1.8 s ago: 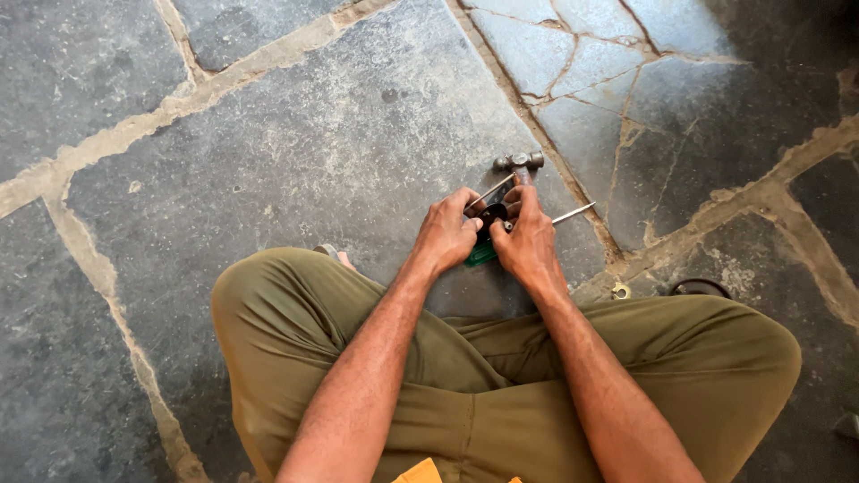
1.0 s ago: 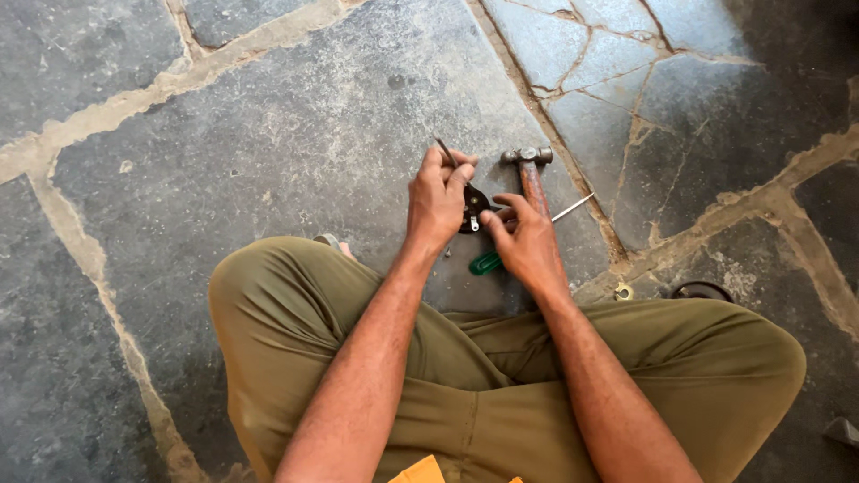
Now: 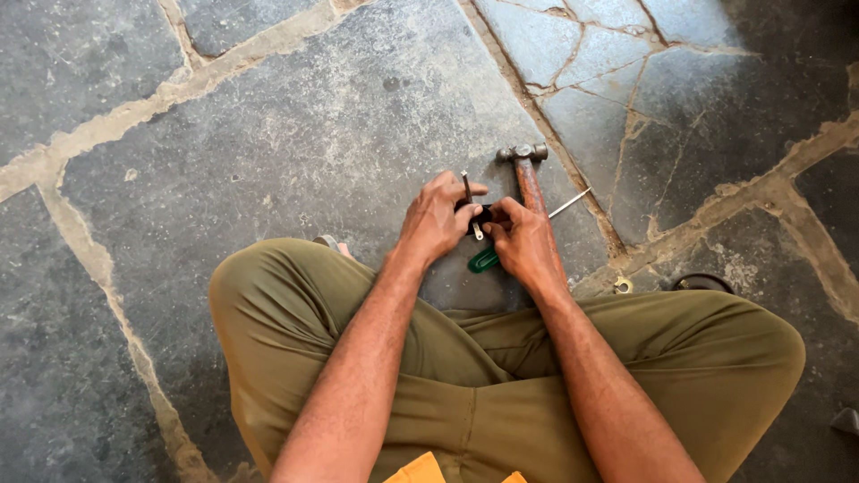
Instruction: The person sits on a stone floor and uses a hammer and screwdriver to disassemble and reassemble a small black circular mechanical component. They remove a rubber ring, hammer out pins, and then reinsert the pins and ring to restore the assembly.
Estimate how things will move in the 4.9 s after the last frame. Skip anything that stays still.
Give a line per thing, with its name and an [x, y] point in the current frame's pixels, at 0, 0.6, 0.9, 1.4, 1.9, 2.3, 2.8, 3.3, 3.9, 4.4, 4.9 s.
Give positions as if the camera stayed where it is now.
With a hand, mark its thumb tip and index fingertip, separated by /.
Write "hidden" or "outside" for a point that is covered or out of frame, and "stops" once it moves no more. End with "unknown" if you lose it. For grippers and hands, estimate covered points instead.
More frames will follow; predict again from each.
ball-peen hammer with wooden handle: [532, 196] [531, 197] [545, 172] [509, 236] [525, 243] [532, 247] [510, 186] [521, 187] [543, 257] [636, 291] [579, 263]
black circular mechanical component: [478, 216] [485, 208] [487, 211] [489, 212] [489, 213] [492, 218] [491, 224] [494, 218] [498, 216] stops
left hand: [475, 210]/[478, 191] [482, 207]/[488, 197] [488, 211]/[493, 199] [487, 216]/[490, 217] [484, 219]/[491, 217] [490, 220]/[494, 216] [486, 230]/[500, 221] [495, 222]/[497, 213] [501, 224]/[503, 213] stops
right hand: [490, 225]/[493, 215] [517, 208]/[551, 187] [543, 187]/[560, 165] [517, 267]/[525, 205] [538, 285]/[555, 220] [534, 279]/[555, 215] [495, 204]/[523, 180] [500, 204]/[538, 184] [534, 283]/[565, 218] [560, 300]/[602, 231] [554, 289]/[596, 217]

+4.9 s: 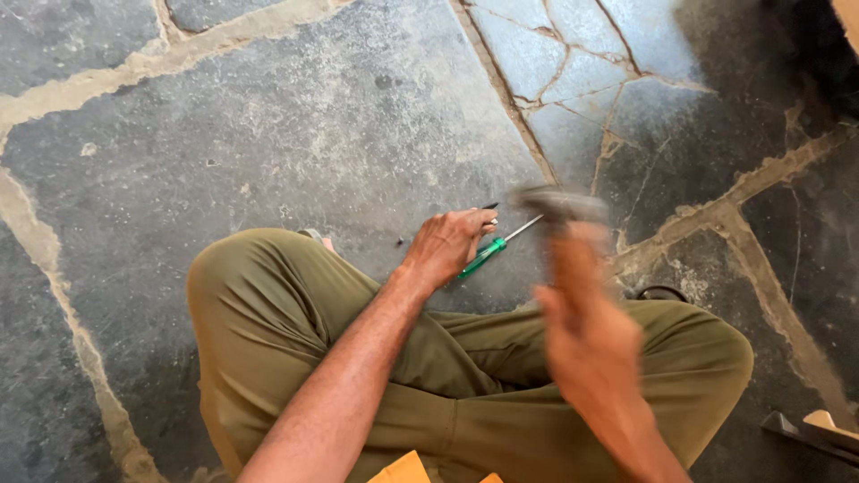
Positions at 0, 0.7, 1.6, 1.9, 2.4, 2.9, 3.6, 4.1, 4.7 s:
ball-peen hammer with wooden handle: [573, 266] [605, 268] [582, 258] [618, 219] [569, 222] [564, 208] [536, 194] stops
black circular mechanical component: [486, 216] [485, 213] [485, 204] [474, 198] [475, 197] [478, 200] [474, 212] [464, 212] [473, 213]
thin metal punch rod: hidden hidden hidden [460, 191] [464, 191] [470, 187] [478, 183] [526, 199] [508, 211]
left hand: [488, 227]/[489, 217] [481, 228]/[487, 220] [478, 221]/[492, 209] [476, 191]/[475, 192] [475, 192]/[475, 178] [478, 211]/[482, 195] [459, 225]/[477, 191] [436, 228]/[466, 184] [444, 226]/[476, 192]
right hand: [543, 291]/[586, 225] [576, 302]/[634, 241] [555, 283]/[607, 223] [598, 234]/[623, 189] [563, 216]/[557, 208] [548, 204]/[561, 186] [497, 198]/[504, 188] [569, 188]/[551, 195] [508, 202]/[507, 204]

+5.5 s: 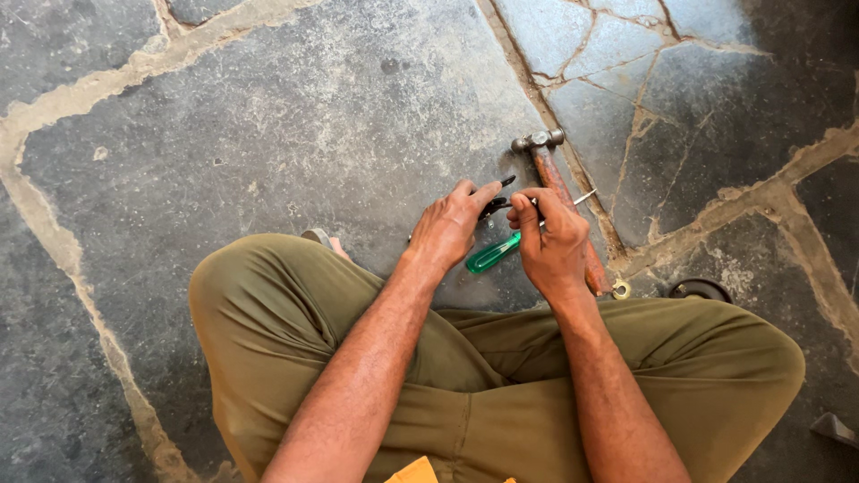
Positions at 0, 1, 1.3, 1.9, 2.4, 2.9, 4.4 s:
ball-peen hammer with wooden handle: [553, 182] [552, 187] [554, 184] [556, 249] [568, 261] [628, 273] [590, 257]
black circular mechanical component: [491, 204] [497, 200] [497, 202] [504, 210] [512, 198] [509, 200] [503, 199]
thin metal punch rod: [521, 204] [495, 194] [497, 198] hidden hidden hidden [503, 201]
left hand: [463, 216]/[495, 183] [493, 204]/[490, 203] [493, 208]/[498, 204] [496, 215]/[508, 205] [504, 214]/[514, 202] [504, 212]/[514, 193] [514, 210]/[508, 201]
right hand: [517, 194]/[518, 198] [538, 215]/[568, 194] [546, 199]/[571, 176] [552, 290]/[581, 226] [569, 297]/[602, 242] [601, 303]/[663, 251] [581, 298]/[626, 238]

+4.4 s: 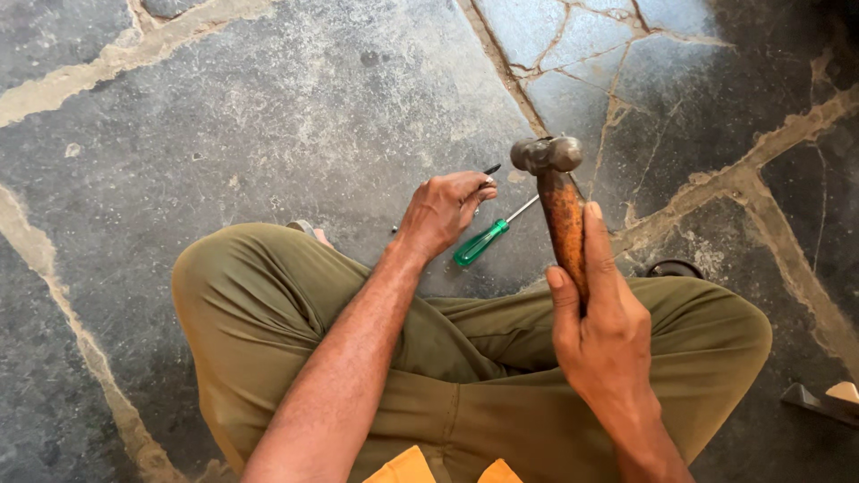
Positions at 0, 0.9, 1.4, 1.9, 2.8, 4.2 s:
ball-peen hammer with wooden handle: [568, 231] [578, 240] [584, 241] [569, 147] [522, 161] [522, 161]
thin metal punch rod: [485, 185] [490, 186] [480, 180] [467, 175] [547, 180] [514, 181]
left hand: [495, 193]/[489, 185] [490, 194]/[486, 190] [488, 188]/[483, 182] [480, 183]/[477, 180] [458, 194]/[485, 158] [471, 189]/[490, 174]
right hand: [560, 270]/[600, 210] [569, 279]/[609, 216] [571, 278]/[614, 219] [557, 168]/[587, 129] [588, 150]/[567, 171] [505, 170]/[515, 179]

